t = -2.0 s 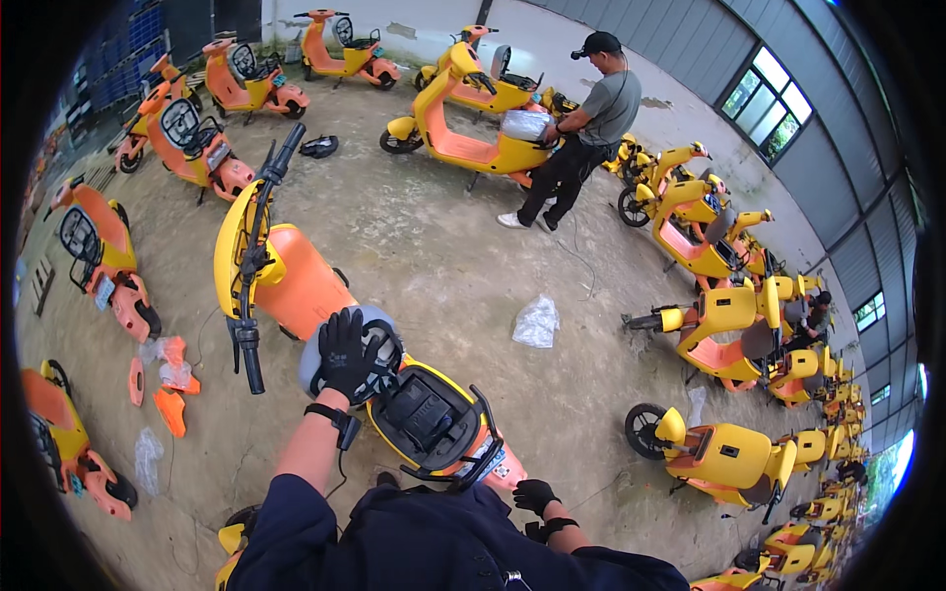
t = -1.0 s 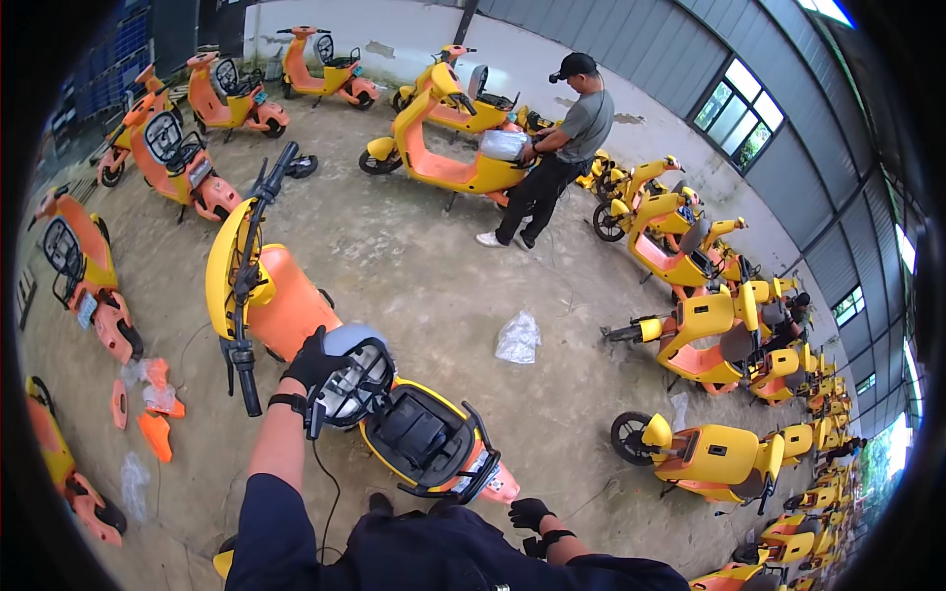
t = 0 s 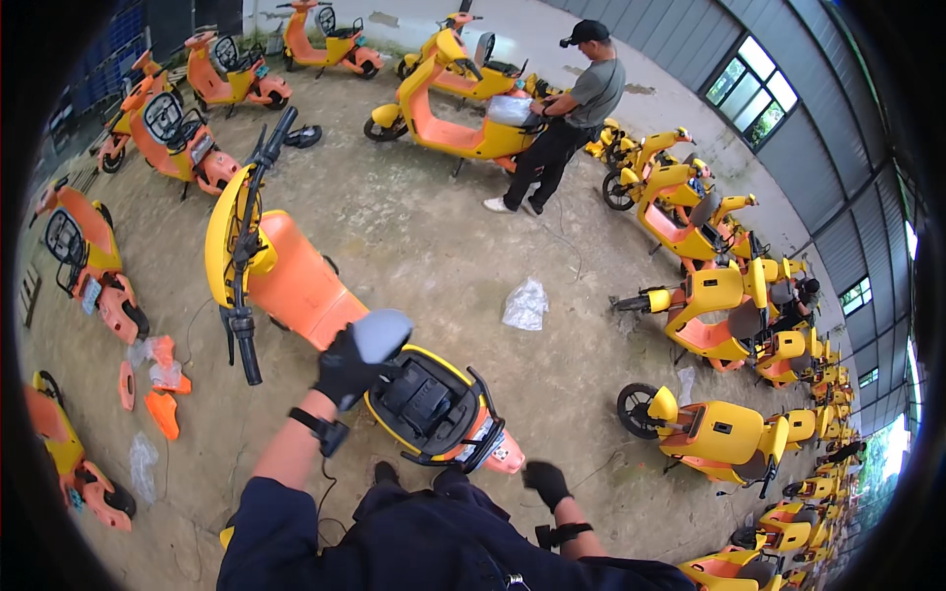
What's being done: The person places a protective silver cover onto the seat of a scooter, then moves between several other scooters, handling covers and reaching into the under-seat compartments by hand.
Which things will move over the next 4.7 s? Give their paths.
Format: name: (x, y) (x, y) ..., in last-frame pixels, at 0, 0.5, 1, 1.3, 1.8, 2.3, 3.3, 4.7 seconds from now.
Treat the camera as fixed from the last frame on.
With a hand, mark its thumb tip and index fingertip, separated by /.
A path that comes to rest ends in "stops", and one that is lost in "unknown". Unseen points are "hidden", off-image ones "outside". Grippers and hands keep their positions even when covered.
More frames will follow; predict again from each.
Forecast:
grey scooter seat with silver cover: (372, 344) (422, 391) (430, 398) (432, 400) (433, 396) (426, 395) (424, 390) (353, 335)
left hand: (387, 366)/(351, 327) (452, 442)/(435, 416) (394, 409)/(394, 422) (393, 422)/(391, 426) (393, 421)/(394, 427) (383, 426)/(404, 434) (430, 382)/(410, 362) (350, 338)/(328, 298)
right hand: (520, 474)/(519, 471) (480, 373)/(495, 372) (423, 354)/(433, 329) (417, 345)/(420, 331) (458, 356)/(462, 341) (465, 355)/(471, 363) (484, 353)/(476, 372) (365, 327)/(363, 331)

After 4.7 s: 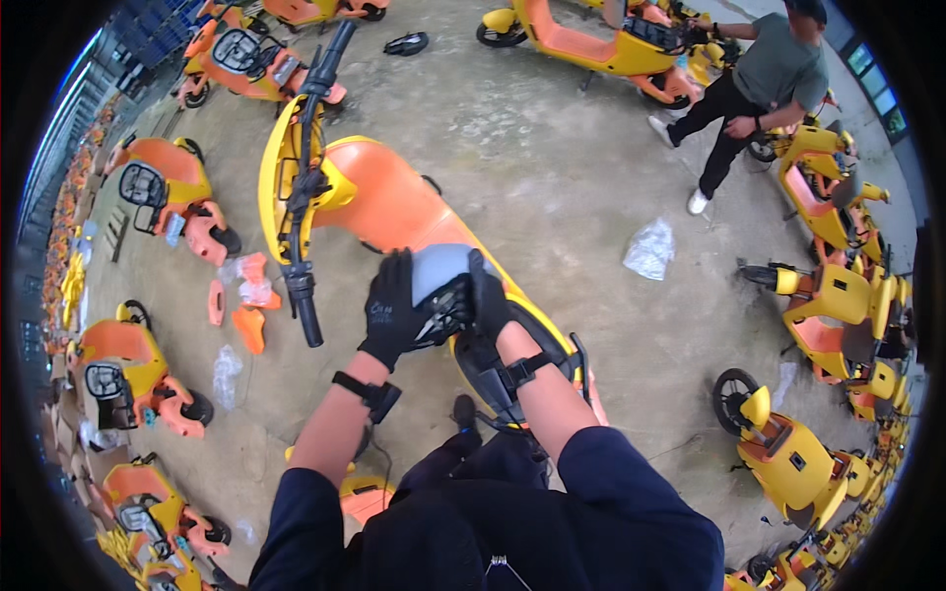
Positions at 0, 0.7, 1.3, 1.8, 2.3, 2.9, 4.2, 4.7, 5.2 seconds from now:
grey scooter seat with silver cover: (440, 290) (433, 289) (446, 323) (532, 359) (544, 367) (540, 362) (515, 355) (459, 293) (426, 284)
left hand: (433, 301)/(408, 254) (407, 317)/(397, 312) (462, 378)/(467, 360) (473, 291)/(469, 285) (517, 295)/(514, 281) (462, 317)/(471, 311) (431, 359)/(444, 362) (444, 337)/(405, 300) (432, 450)/(431, 452)
right hand: (457, 277)/(456, 278) (402, 325)/(401, 314) (467, 341)/(460, 327) (609, 369)/(590, 368) (617, 375)/(603, 372) (619, 375)/(603, 370) (587, 345)/(572, 353) (488, 264)/(508, 269) (579, 355)/(559, 358)

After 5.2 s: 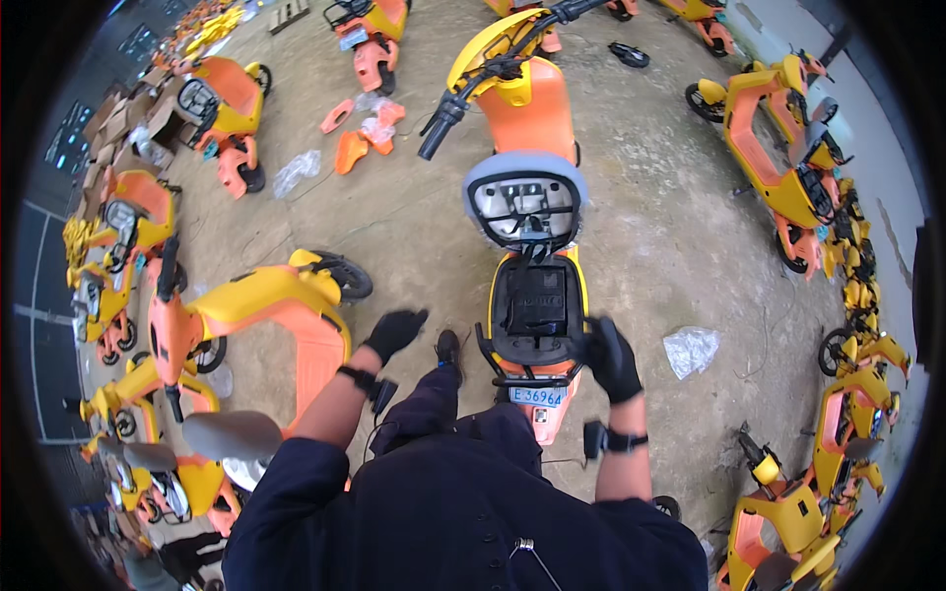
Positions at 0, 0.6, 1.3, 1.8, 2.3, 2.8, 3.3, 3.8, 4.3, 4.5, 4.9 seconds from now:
left hand: (422, 317)/(417, 321) (370, 432)/(379, 448) (345, 555)/(370, 560) (322, 580)/(341, 583) (305, 561)/(319, 564) (309, 569)/(316, 568) outside outside outside outside (217, 579)/(221, 577)
right hand: (597, 327)/(580, 319) (467, 410)/(480, 427) (334, 482)/(343, 480) (280, 458)/(266, 424) (284, 450)/(276, 426) (276, 516)/(276, 509) (307, 510)/(307, 504) (243, 517)/(243, 515) (237, 516)/(238, 513) (230, 530)/(232, 527) (205, 527)/(207, 527)

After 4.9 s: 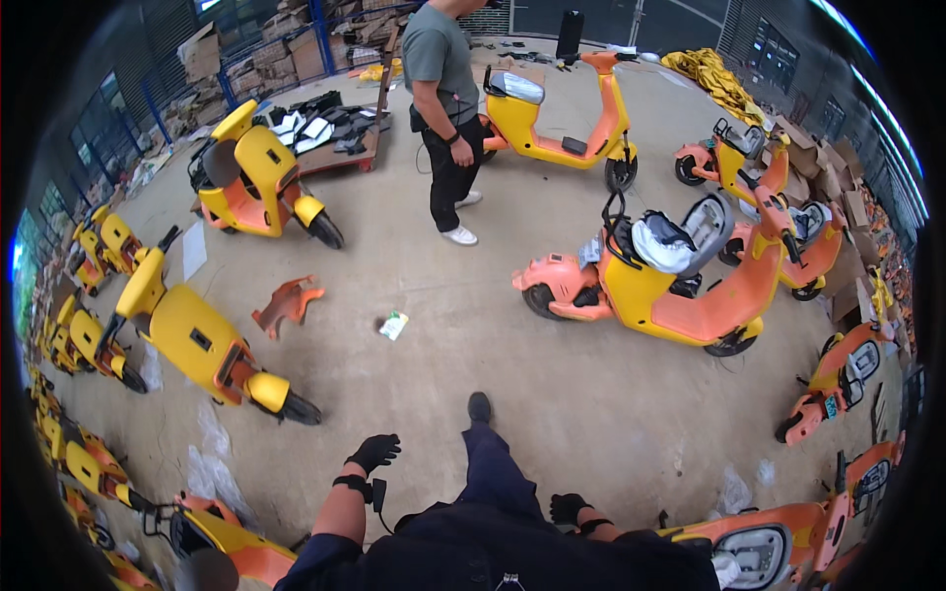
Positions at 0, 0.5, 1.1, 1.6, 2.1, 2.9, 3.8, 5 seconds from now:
grey scooter seat with silver cover: (517, 86) (517, 86) (517, 86) (517, 86) (517, 86) (517, 86) (505, 83) (522, 66)
left hand: (392, 439)/(396, 446) (324, 392)/(335, 403) (354, 268)/(354, 274) (430, 190)/(429, 200) (456, 163)/(456, 171) (466, 129)/(469, 135) (485, 110)/(488, 118) (519, 68)/(518, 70)
right hand: (551, 506)/(551, 509) (502, 195)/(496, 213) (533, 340)/(532, 343) (540, 260)/(543, 262) (566, 188)/(577, 207) (540, 112)/(544, 120) (507, 89)/(508, 89) (537, 72)/(535, 70)

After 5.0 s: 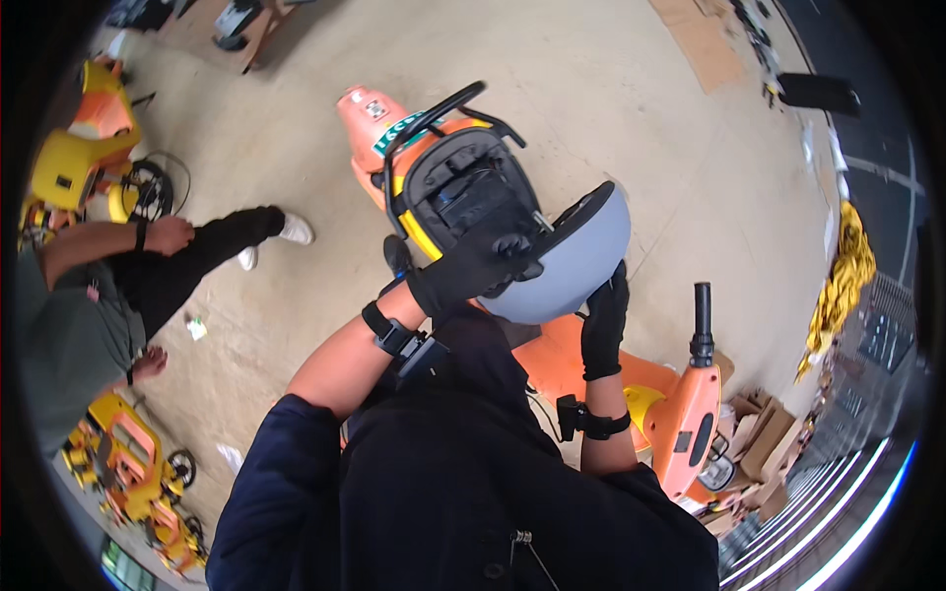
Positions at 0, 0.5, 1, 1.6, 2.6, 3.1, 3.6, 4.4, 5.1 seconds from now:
grey scooter seat with silver cover: (565, 257) (587, 272) (591, 267) (610, 305) (587, 331) (586, 343) (587, 323) (555, 335) (578, 341)
left hand: (538, 265)/(531, 257) (532, 306)/(546, 306) (594, 268)/(625, 255) (588, 279)/(604, 312) (631, 326)/(630, 328) (631, 340)/(629, 348) (616, 339)/(616, 321) (582, 333)/(599, 333) (604, 314)/(629, 321)
right hand: (598, 280)/(616, 256) (587, 282)/(634, 298) (571, 295)/(615, 318) (534, 319)/(575, 356) (607, 264)/(602, 254) (600, 260)/(598, 267) (587, 247)/(588, 251) (607, 273)/(600, 274) (611, 268)/(604, 271)

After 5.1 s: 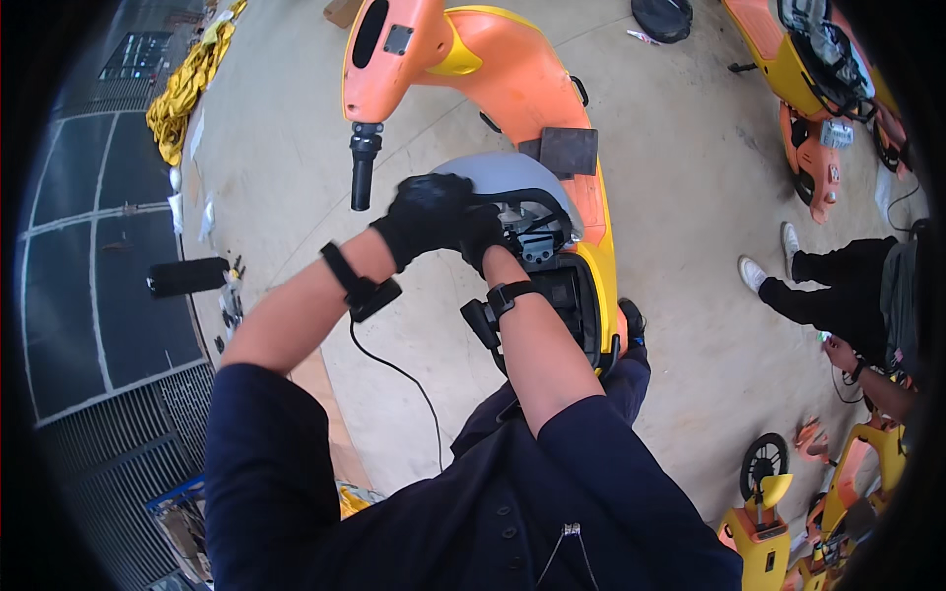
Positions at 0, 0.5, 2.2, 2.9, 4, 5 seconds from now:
grey scooter seat with silver cover: (510, 202) (495, 200) (502, 208) (502, 207) (511, 200) (528, 305)
left hand: (476, 231)/(449, 206) (422, 224)/(408, 224) (419, 273)/(402, 274) (452, 241)/(450, 234) (451, 242)/(448, 258) (452, 339)/(474, 329)
right hand: (452, 223)/(458, 214) (471, 241)/(473, 231) (487, 258)/(477, 245) (476, 251)/(473, 238) (495, 231)/(495, 232) (611, 312)/(592, 315)

